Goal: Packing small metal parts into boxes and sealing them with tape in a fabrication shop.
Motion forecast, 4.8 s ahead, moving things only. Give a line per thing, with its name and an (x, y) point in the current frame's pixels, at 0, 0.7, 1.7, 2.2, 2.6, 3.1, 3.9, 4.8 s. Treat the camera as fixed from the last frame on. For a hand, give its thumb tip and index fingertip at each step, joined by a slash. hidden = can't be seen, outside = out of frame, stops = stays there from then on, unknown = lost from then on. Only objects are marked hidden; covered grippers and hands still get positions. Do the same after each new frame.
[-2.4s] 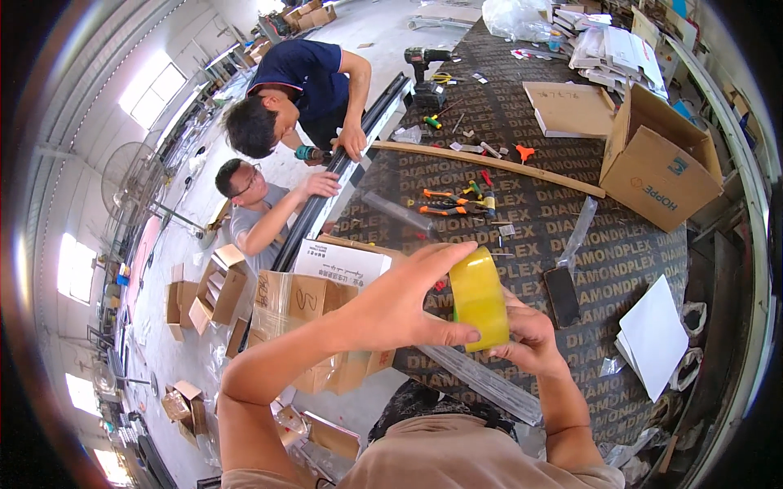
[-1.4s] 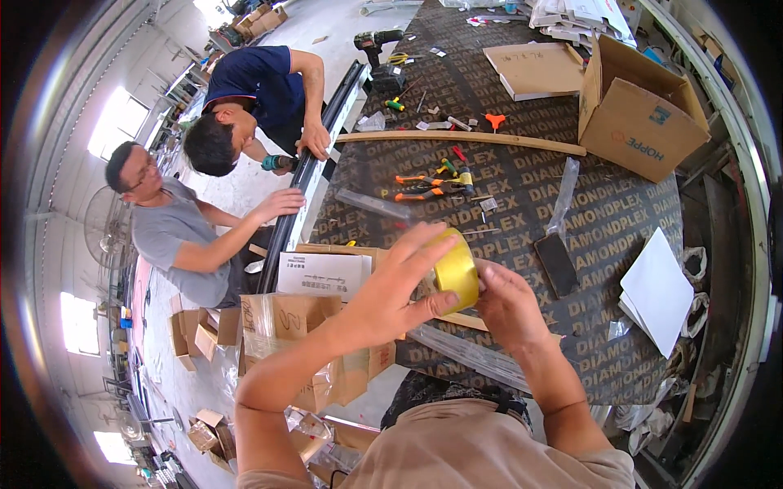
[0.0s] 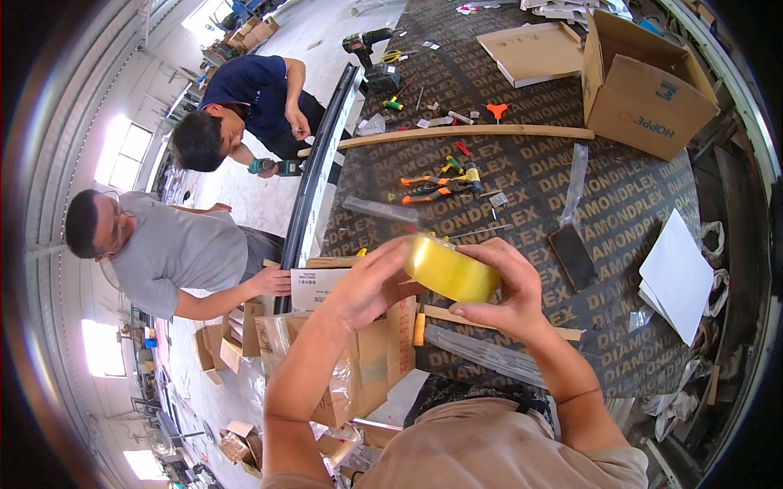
yellow packing tape roll: (451, 270) (422, 276) (451, 254) (448, 251) (436, 254) (448, 257) (403, 259) (378, 252)
left hand: (404, 246)/(426, 240) (357, 257)/(436, 241) (412, 261)/(416, 232) (406, 250)/(404, 236) (395, 253)/(395, 248) (426, 298)/(428, 286) (311, 276)/(299, 264) (306, 275)/(305, 272)
right hand: (455, 309)/(463, 250) (452, 312)/(457, 259) (474, 286)/(479, 247) (474, 286)/(472, 249) (452, 290)/(459, 254) (454, 298)/(464, 258) (392, 306)/(385, 258) (352, 293)/(326, 246)

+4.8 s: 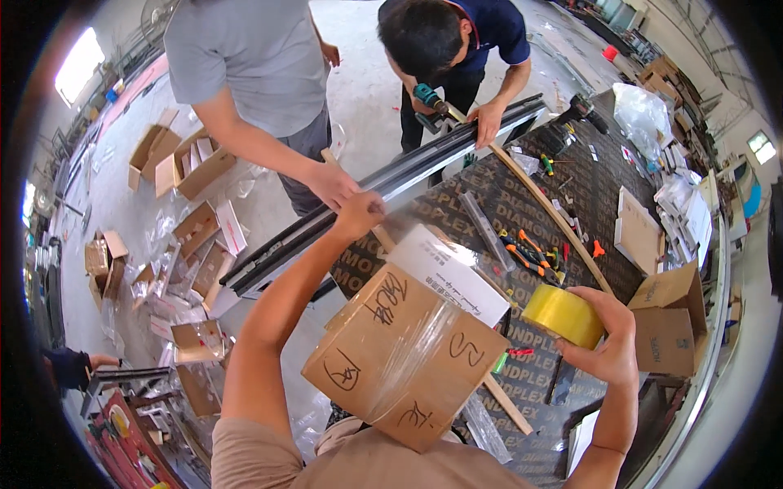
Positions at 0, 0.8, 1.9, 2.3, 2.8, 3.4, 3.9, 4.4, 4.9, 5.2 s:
yellow packing tape roll: (563, 315) (524, 345) (484, 341) (480, 340) hidden hidden (480, 338) stops
knife with orange handle: (443, 354) (443, 354) (443, 354) (443, 354) (443, 354) (443, 354) (443, 354) (459, 371) (476, 388) (486, 398)
left hand: (380, 217)/(380, 213) (401, 248)/(397, 239) (417, 220)/(410, 193) (484, 330)/(494, 294) (462, 315)/(487, 288) (460, 319)/(473, 288) (460, 296)/(461, 289) (471, 344)/(463, 335) (476, 328)/(465, 328) (469, 332)/(458, 329)
right hand: (564, 346)/(574, 295) (519, 364)/(535, 331) (463, 322)/(467, 315) (459, 323)/(472, 310) (466, 327)/(467, 325) (467, 318)/(470, 320) (502, 351)/(507, 352) (432, 368)/(434, 357) (436, 376)/(446, 357) (471, 400)/(479, 384)

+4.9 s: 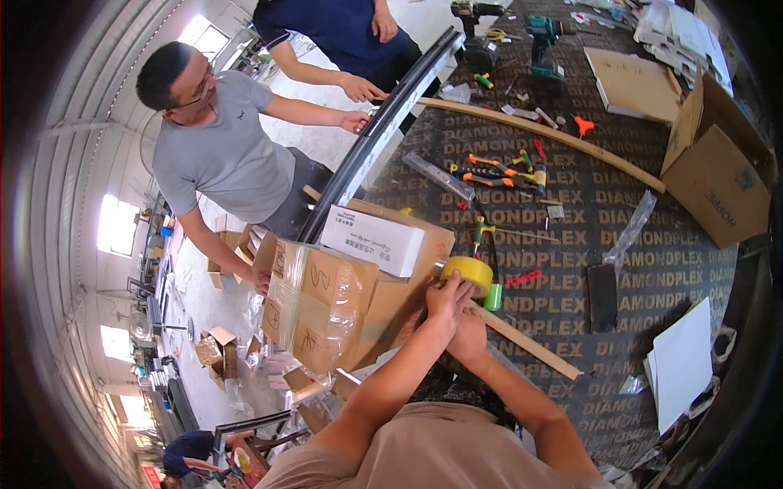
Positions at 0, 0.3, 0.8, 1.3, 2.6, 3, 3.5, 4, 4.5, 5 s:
yellow packing tape roll: (467, 275) (466, 279) (466, 277) (482, 288) (473, 285) (501, 317) (491, 343) (453, 363) (491, 310) (523, 300)
stack of brown and white cardboard boxes: (349, 287) (349, 287) (349, 287) (349, 287) (349, 287) (349, 287) (349, 287) (349, 287) (349, 287) (369, 287)
knife with orange handle: (469, 332) (481, 341) (530, 354) (501, 291) (470, 273) (505, 269) (547, 265) stops
left hand: (456, 270)/(456, 273) (453, 276)/(449, 277) (461, 272)/(452, 269) (463, 272)/(462, 269) (450, 265)/(462, 261) (474, 276)/(483, 271) (485, 313)/(493, 315) (457, 349)/(463, 341) (492, 338)/(470, 303) (404, 332)/(408, 329)
right hand: (440, 331)/(446, 309) (477, 347)/(485, 328) (526, 364)/(528, 349) (500, 295)/(492, 278) (479, 285)/(473, 278) (463, 290)/(468, 286) (479, 268)/(462, 246) (470, 302)/(462, 281) (500, 306)/(503, 294) (445, 206)/(451, 200)

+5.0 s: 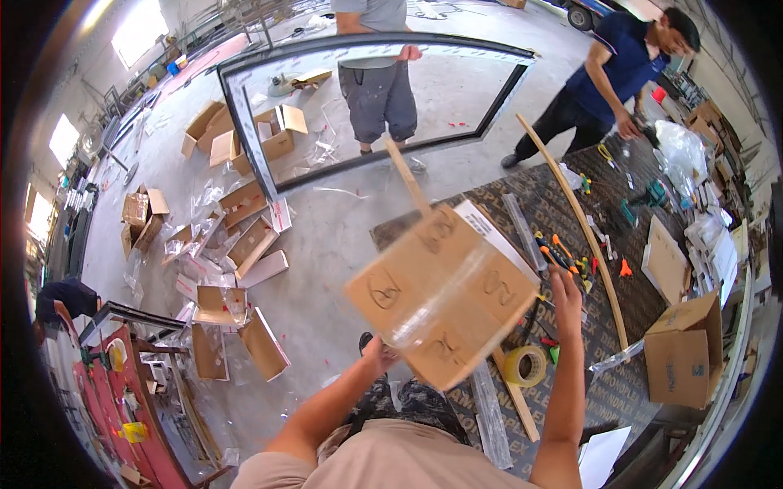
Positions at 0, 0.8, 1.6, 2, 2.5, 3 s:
stack of brown and white cardboard boxes: (443, 296) (423, 295) (403, 280) (409, 288) (425, 278) (418, 284)
left hand: (388, 336)/(394, 335) (388, 283)/(409, 290) (336, 225)/(372, 230) (351, 234)/(380, 237) (320, 247)/(351, 246) (316, 252)/(343, 250)
right hand: (550, 273)/(545, 267) (520, 293)/(519, 292) (461, 199)/(448, 209) (466, 212)/(454, 220) (479, 234)/(472, 243) (474, 236)/(466, 244)

